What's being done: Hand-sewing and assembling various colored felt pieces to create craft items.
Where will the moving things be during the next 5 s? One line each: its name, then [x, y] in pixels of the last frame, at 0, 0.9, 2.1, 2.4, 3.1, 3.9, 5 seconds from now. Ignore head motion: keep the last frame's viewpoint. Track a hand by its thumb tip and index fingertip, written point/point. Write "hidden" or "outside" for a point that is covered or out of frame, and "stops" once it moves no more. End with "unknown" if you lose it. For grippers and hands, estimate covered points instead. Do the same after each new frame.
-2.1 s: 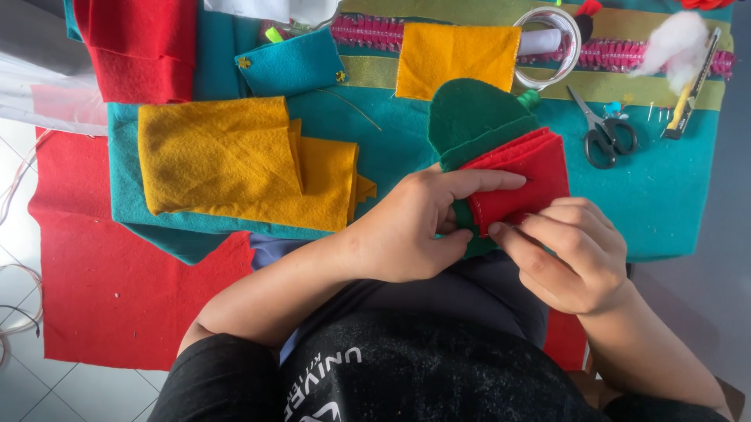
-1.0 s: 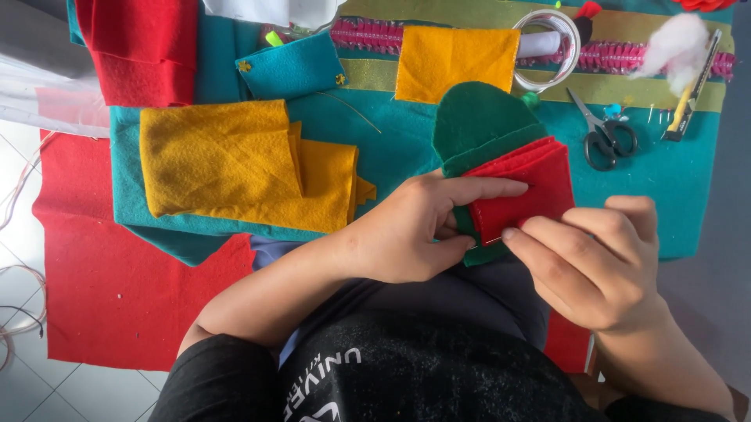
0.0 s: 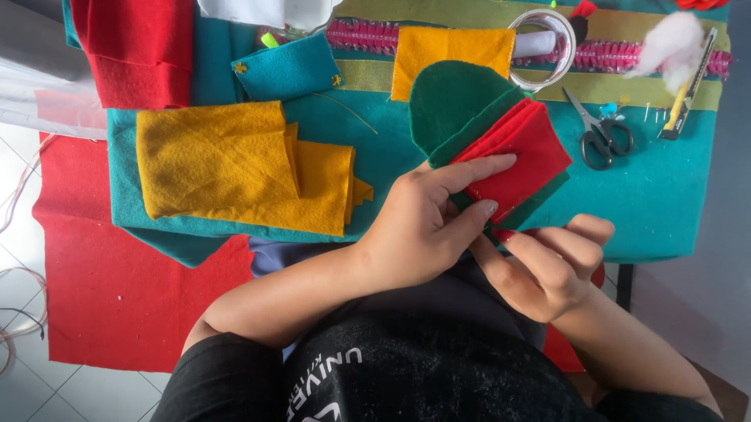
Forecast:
red and green felt pouch: [493, 143] [498, 149] [495, 120] [496, 111] [501, 98] [526, 71] [527, 62]
left hand: [489, 206]/[512, 159] [491, 208]/[518, 165] [493, 184]/[512, 134] [495, 177]/[515, 123] [501, 174]/[523, 116] [525, 161]/[553, 96] [526, 162]/[551, 84]
right hand: [466, 227]/[491, 246] [476, 260]/[469, 269] [416, 339]/[413, 332] [401, 297]/[406, 307] [380, 267]/[395, 290] [376, 270]/[394, 293] [371, 270]/[394, 294]

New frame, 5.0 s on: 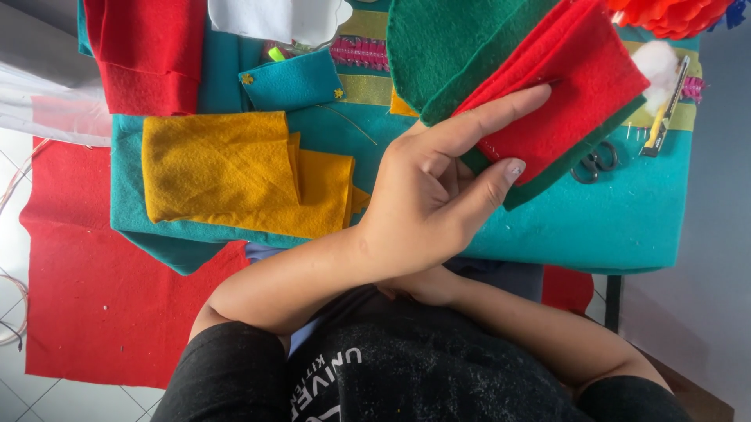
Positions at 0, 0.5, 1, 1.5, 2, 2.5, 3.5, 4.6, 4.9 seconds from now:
red and green felt pouch: [519, 73] [518, 70] [504, 65] [508, 95] [512, 107] [503, 100] [529, 97] [514, 121] [511, 101]
sewing needle with green thread: hidden hidden hidden hidden [533, 253] [526, 245] [514, 232] [552, 225] [524, 213]
left hand: [518, 163]/[540, 93] [527, 172]/[537, 92] [505, 174]/[527, 85] [497, 199]/[533, 124] [490, 190]/[541, 137] [476, 178]/[533, 164] [520, 206]/[541, 168] [510, 193]/[524, 139] [510, 193]/[526, 148]
right hand: [368, 273]/[391, 297] [369, 275]/[392, 297] [375, 282]/[373, 281] [541, 308]/[542, 295] [560, 242]/[553, 241] [664, 411]/outside [511, 252]/[520, 245] [563, 228]/[563, 221] [541, 202]/[541, 224]

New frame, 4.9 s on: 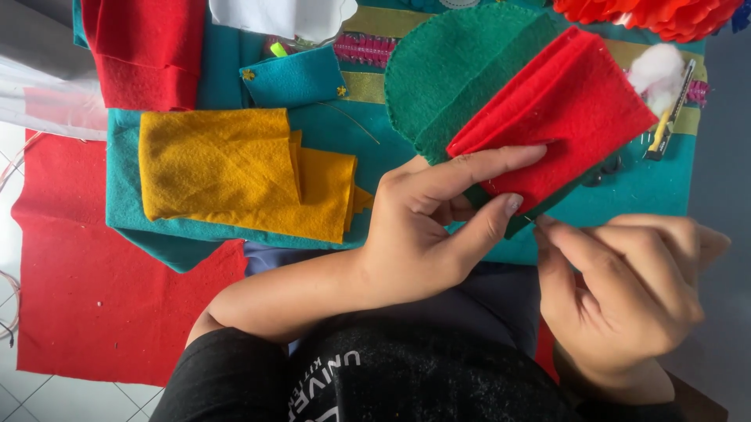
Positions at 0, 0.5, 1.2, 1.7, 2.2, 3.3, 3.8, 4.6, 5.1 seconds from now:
red and green felt pouch: [521, 105] [526, 105] [539, 127] [541, 127] [535, 117] [542, 127] [527, 128] [520, 138] [522, 132]
sewing needle with green thread: [529, 219] [524, 221] [525, 241] [524, 241] [524, 238] hidden hidden [531, 234] hidden
left hand: [518, 199]/[536, 154] [522, 205]/[540, 162] [526, 223]/[547, 171] [527, 224]/[547, 171] [524, 224]/[550, 179] [504, 234]/[549, 215] [511, 243]/[535, 216] [513, 216]/[531, 172] [517, 217]/[533, 173]
right hand: [547, 208]/[547, 231] [533, 214]/[541, 229] [538, 235]/[548, 239] [537, 240]/[547, 241] [542, 225]/[549, 237] [519, 252]/[522, 252] [513, 252]/[518, 254] [554, 227]/[550, 237] [540, 219]/[536, 233]

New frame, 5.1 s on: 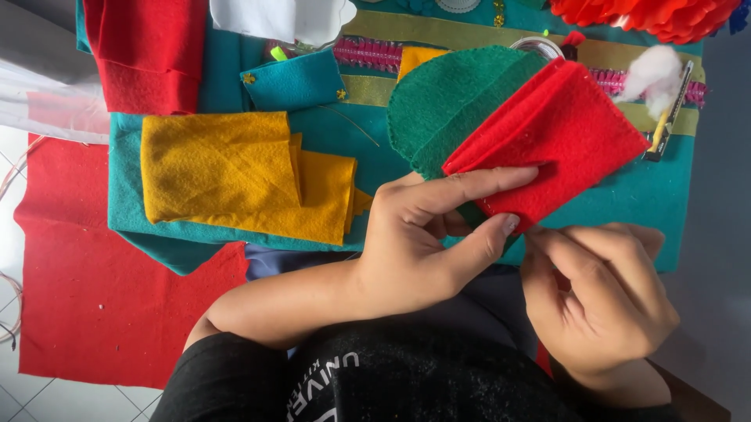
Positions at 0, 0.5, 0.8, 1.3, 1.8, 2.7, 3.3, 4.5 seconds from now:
red and green felt pouch: [519, 135] [521, 136] [522, 137] [523, 143] [526, 137] [524, 133] [524, 159] [525, 168]
sewing needle with green thread: hidden hidden hidden hidden hidden hidden [549, 264] [516, 259]
left hand: [515, 219]/[530, 175] [513, 224]/[528, 179] [513, 224]/[528, 178] [518, 228]/[532, 182] [517, 229]/[535, 186] [515, 227]/[534, 186] [501, 231]/[539, 196] [507, 242]/[545, 214]
right hand: [537, 221]/[534, 234] [537, 226]/[537, 236] [535, 230]/[537, 236] [536, 234]/[538, 242] [536, 233]/[541, 240] [540, 228]/[543, 235] [599, 236]/[563, 258] [536, 238]/[527, 254]

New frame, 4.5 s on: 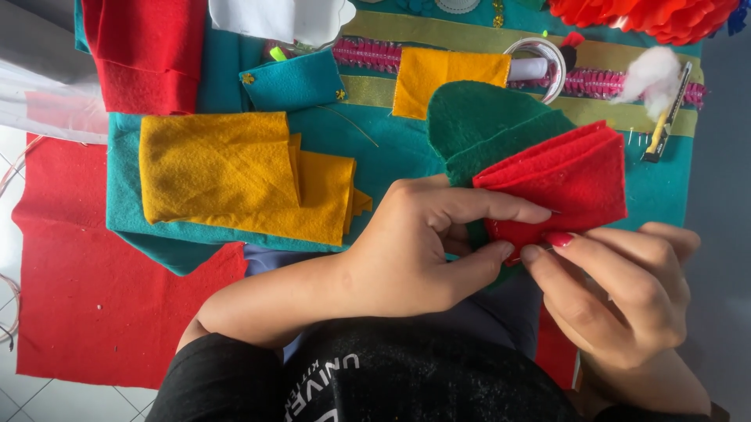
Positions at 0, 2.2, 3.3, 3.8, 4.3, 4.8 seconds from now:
red and green felt pouch: [526, 170] [493, 114] [487, 214] [449, 207] [440, 220] [473, 243]
sewing needle with green thread: [516, 260] hidden hidden hidden hidden [504, 226]
left hand: [507, 244]/[545, 215] [478, 168]/[470, 93] [491, 207]/[449, 210] [444, 193]/[445, 157] [443, 201]/[445, 168] [470, 224]/[476, 203]
right hand: [537, 239]/[527, 255] [619, 259]/[622, 256] [517, 228]/[515, 231] unknown

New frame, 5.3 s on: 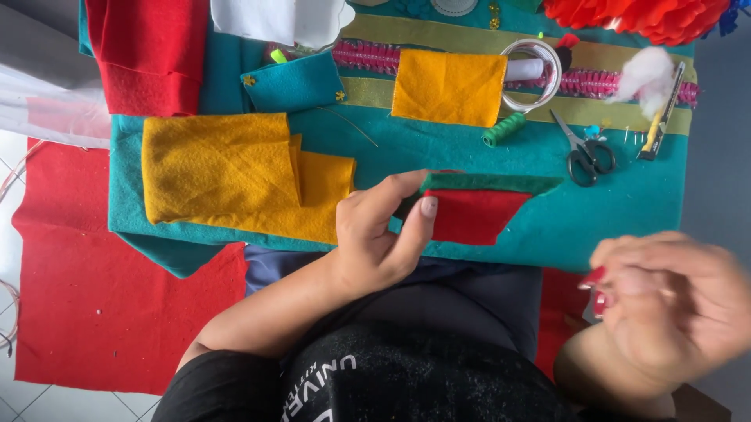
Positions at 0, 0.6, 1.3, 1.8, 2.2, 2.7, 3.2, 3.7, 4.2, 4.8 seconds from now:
red and green felt pouch: [475, 206] [467, 225] [462, 227] [456, 224] [465, 231] [465, 230] [464, 233] [459, 235] stops
sewing needle with green thread: hidden hidden [509, 225] [500, 219] [503, 219] [495, 225] [492, 227] [488, 228] [488, 227] hidden
left hand: [426, 201]/[436, 188] [480, 243]/[483, 189] [474, 234]/[477, 195] [469, 229]/[473, 180] [459, 222]/[483, 213] [464, 229]/[481, 215] [466, 228]/[484, 225] [464, 224]/[474, 217] [463, 222]/[474, 215] [464, 227]/[474, 223]
right hand: [624, 271]/[640, 260] [507, 243]/[510, 236] [509, 234]/[516, 235] [499, 224]/[507, 226] [503, 225]/[509, 223] [496, 231]/[503, 233] [496, 234]/[504, 234] [490, 234]/[496, 236] stops

